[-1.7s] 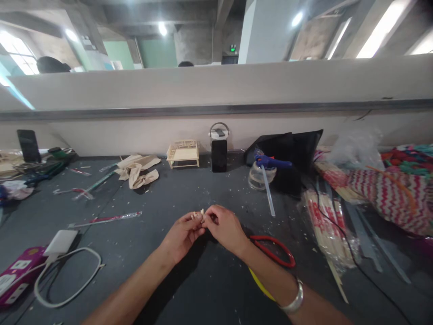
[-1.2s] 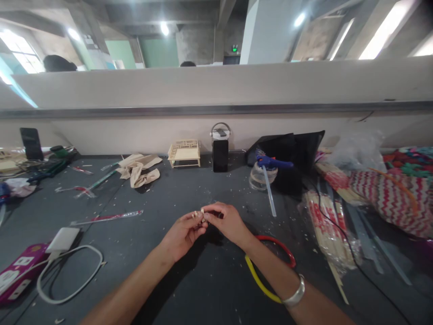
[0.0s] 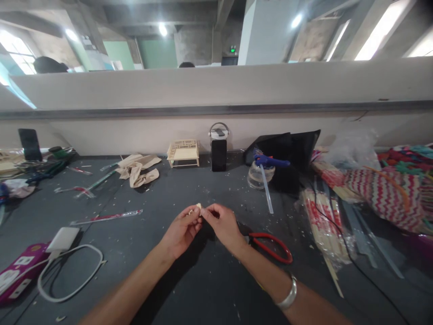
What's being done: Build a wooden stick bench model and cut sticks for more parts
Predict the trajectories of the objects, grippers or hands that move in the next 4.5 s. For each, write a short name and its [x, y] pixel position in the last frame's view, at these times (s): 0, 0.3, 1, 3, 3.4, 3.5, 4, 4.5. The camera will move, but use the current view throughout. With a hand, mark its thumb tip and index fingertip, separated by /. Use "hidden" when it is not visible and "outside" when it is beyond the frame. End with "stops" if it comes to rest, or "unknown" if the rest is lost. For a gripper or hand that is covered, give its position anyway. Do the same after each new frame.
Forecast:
pair of long wooden sticks: [332, 273] [332, 273] [332, 273] hidden [245, 269] [240, 268] [231, 265] [228, 258]
bunch of short wooden stick pieces: [199, 208] [199, 209] [200, 211] [188, 206] stops
left hand: [202, 211]/[200, 208] [202, 210]/[201, 210] [201, 211]/[202, 212] [197, 190]/[197, 189] [226, 228]/[234, 229] [226, 233]/[233, 231] [221, 229]/[225, 229] [220, 229]/[224, 233]
right hand: [202, 209]/[202, 215] [203, 208]/[204, 217] [199, 219]/[197, 209] unknown

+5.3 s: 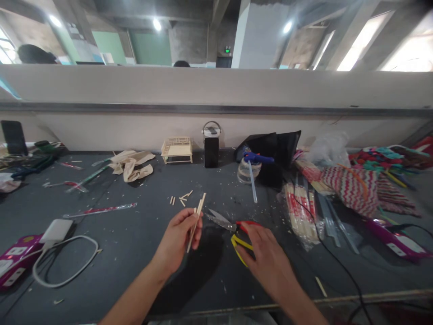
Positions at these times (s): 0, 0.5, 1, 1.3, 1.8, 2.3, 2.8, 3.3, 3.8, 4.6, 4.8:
red and yellow handled scissors: [238, 232] [240, 233] [223, 206] [222, 212] [224, 214] [229, 217] [225, 217] [225, 223] [227, 216] [224, 218] [227, 215]
pair of long wooden sticks: [196, 222] [191, 207] [192, 192] [198, 193] [201, 197] [208, 201] [192, 196] [190, 224] [190, 221] [203, 220] [210, 220]
left hand: [202, 214]/[203, 218] [196, 202]/[199, 202] [193, 192]/[198, 195] [199, 195]/[202, 199] [201, 201]/[204, 198] [206, 206]/[211, 202] [195, 198]/[199, 201] [198, 203]/[202, 208] [201, 204]/[207, 209] [201, 204]/[208, 204] [206, 207]/[216, 206]
right hand: [239, 246]/[239, 231] [249, 244]/[241, 224] [213, 210]/[213, 199] [212, 219]/[212, 208] [215, 221]/[214, 210] [220, 219]/[217, 216] [216, 216]/[213, 213] [220, 221]/[216, 218] [218, 215]/[214, 205] [208, 225]/[210, 206] [210, 221]/[214, 200]

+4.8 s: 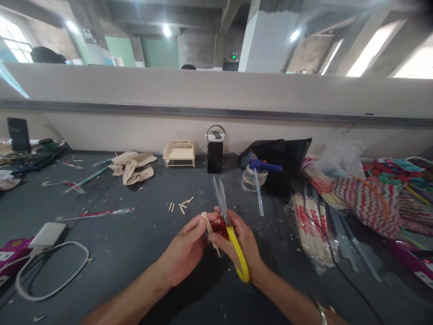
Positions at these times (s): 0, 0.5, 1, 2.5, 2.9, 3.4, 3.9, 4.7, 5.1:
red and yellow handled scissors: [229, 230] [228, 227] [228, 226] [229, 228] [227, 232] [224, 241] [239, 218] [213, 240] [211, 234]
pair of long wooden sticks: [211, 234] [218, 237] [224, 246] [228, 249] [227, 252] [231, 262] [215, 224] [209, 200] [206, 200]
left hand: [206, 219]/[217, 219] [210, 222]/[217, 220] [209, 223]/[208, 235] [212, 226]/[212, 237] [206, 221]/[208, 242] [218, 243]/[210, 259] [202, 219]/[192, 236] [192, 212]/[196, 226] [193, 211]/[194, 226]
right hand: [210, 235]/[216, 211] [213, 233]/[214, 212] [213, 236]/[212, 214] [215, 240]/[211, 217] [216, 245]/[208, 220] [215, 256]/[204, 229] [233, 210]/[221, 206] [199, 241]/[196, 233] [195, 232]/[196, 235]

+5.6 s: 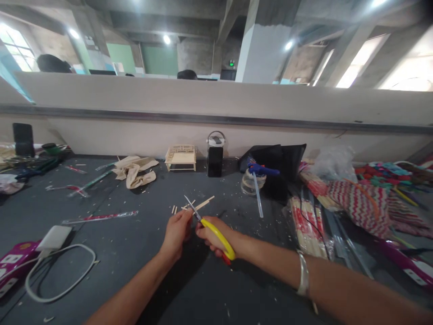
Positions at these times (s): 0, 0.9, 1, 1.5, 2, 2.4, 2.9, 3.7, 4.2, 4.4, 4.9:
red and yellow handled scissors: [206, 226] [222, 249] [222, 250] [228, 231] [231, 221] [236, 224] stops
pair of long wooden sticks: [202, 204] [212, 216] [193, 184] hidden hidden hidden hidden hidden hidden hidden hidden
few short wooden stick pieces: hidden hidden hidden [201, 231] [204, 218] [200, 215] [203, 223] [198, 230] stops
left hand: [195, 211]/[190, 225] [214, 226]/[206, 240] [217, 224]/[208, 240] [203, 223]/[209, 232] [208, 219]/[211, 222] [204, 214]/[208, 217] [207, 225]/[210, 231] [187, 170]/[183, 165] [181, 169]/[180, 164] [184, 167]/[182, 163] [188, 166]/[183, 165]
right hand: [199, 237]/[199, 237] [210, 253]/[211, 257] [210, 256]/[213, 258] [215, 228]/[214, 225] [231, 222]/[229, 206] [240, 228]/[235, 210] [211, 241]/[207, 218] [214, 238]/[207, 228] [214, 241]/[207, 234] stops

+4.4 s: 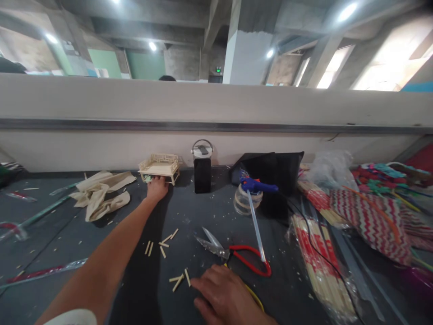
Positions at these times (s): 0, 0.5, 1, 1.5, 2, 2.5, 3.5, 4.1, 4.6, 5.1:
pair of long wooden sticks: hidden hidden hidden [171, 222] [163, 256] [170, 265] [180, 271] [181, 270] [191, 282] [192, 283]
left hand: [167, 183]/[165, 178] [171, 182]/[166, 181] [173, 194]/[167, 191] [160, 229]/[161, 222] [171, 262]/[174, 255] [180, 270]/[183, 266] [186, 279]/[188, 278] [191, 284]/[191, 288] [198, 294]/[200, 293] [198, 299]/[201, 296]
right hand: [199, 304]/[190, 290] [199, 301]/[191, 290] [199, 302]/[190, 292] [202, 289]/[191, 279] [193, 287]/[192, 281] [193, 279]/[193, 285] [187, 292]/[190, 288] [189, 289]/[194, 290] [196, 280]/[195, 282] [195, 284]/[196, 289]

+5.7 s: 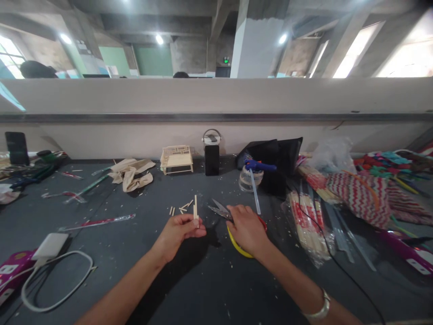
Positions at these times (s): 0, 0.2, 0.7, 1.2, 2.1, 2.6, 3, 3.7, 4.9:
red and yellow handled scissors: [235, 222] [235, 221] [238, 227] [261, 254] [248, 271] [247, 274] [242, 263] hidden [245, 237]
pair of long wooden sticks: [196, 210] [191, 206] [192, 207] [205, 217] [221, 235] [223, 238] [220, 230] [223, 232] hidden
left hand: [203, 221]/[203, 223] [197, 216]/[198, 218] [198, 216]/[199, 219] [209, 232]/[211, 235] [224, 255]/[223, 261] [227, 254]/[224, 264] [225, 242]/[222, 251] [227, 247]/[222, 250] [203, 211]/[205, 211]
right hand: [228, 220]/[226, 210] [237, 228]/[233, 212] [247, 235]/[240, 218] [251, 273]/[242, 240] [240, 276]/[226, 263] [241, 277]/[225, 272] [237, 265]/[231, 266] unknown

